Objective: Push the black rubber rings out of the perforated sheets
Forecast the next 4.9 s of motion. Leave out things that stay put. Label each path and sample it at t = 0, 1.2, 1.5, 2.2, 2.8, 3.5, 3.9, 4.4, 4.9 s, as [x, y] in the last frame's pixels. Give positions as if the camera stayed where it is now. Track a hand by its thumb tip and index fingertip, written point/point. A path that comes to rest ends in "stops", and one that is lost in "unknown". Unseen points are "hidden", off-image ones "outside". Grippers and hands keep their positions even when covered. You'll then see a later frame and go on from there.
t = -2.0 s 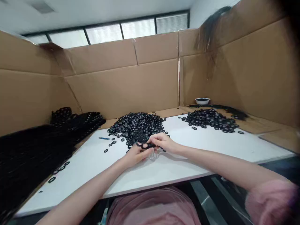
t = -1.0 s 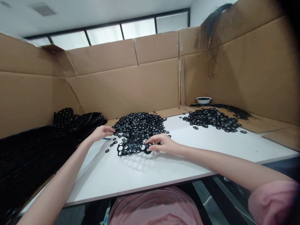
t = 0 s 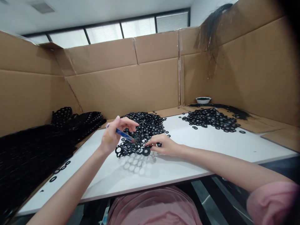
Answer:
black perforated rubber sheet: [133, 149] [139, 149] [139, 151] [140, 153] [139, 149] [142, 149] [143, 149] [142, 149] [135, 146]
small blue cutting tool: [125, 135] [132, 143] [133, 145] [135, 145] [133, 140] [132, 144] [135, 149] hidden hidden
left hand: [120, 115]/[136, 128] [143, 145]/[145, 146] [143, 146]/[146, 146] [146, 147]/[146, 149] [143, 140]/[140, 138] [142, 146]/[142, 147] [146, 150]/[148, 153] [148, 152]/[150, 156] [115, 129]/[115, 129]
right hand: [150, 148]/[146, 148] [152, 147]/[146, 148] [152, 148]/[145, 150] [151, 150]/[147, 151] [151, 146]/[151, 149] [152, 149]/[151, 149] [152, 150]/[152, 150] [152, 151]/[152, 151] [151, 147]/[152, 147]

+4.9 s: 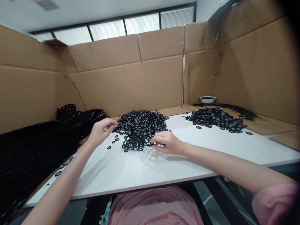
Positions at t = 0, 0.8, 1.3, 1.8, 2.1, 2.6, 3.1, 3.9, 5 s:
right hand: [154, 146]/[154, 146] [151, 144]/[153, 142] [152, 145]/[151, 135] [152, 145]/[157, 137] [151, 144]/[155, 144] [150, 148]/[154, 148] [151, 149]/[153, 151] [150, 149]/[155, 152] [151, 144]/[150, 147]

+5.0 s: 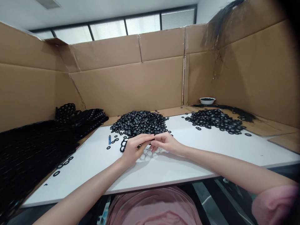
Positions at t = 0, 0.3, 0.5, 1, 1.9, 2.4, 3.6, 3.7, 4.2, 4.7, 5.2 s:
left hand: [149, 142]/[156, 139] [149, 142]/[155, 137] [149, 142]/[154, 136] [152, 144]/[155, 140] [144, 132]/[147, 129] [130, 124]/[131, 121] [147, 141]/[151, 136] [147, 141]/[151, 135] [147, 140]/[151, 139] [149, 144]/[152, 146] [149, 146]/[152, 149]
right hand: [151, 144]/[150, 147] [150, 144]/[150, 146] [151, 143]/[152, 148] [152, 146]/[152, 152] [150, 144]/[152, 150] [150, 149]/[155, 155] [151, 141]/[155, 147] [151, 141]/[155, 147] [151, 143]/[156, 148] [151, 148]/[153, 152] [151, 151]/[151, 155]

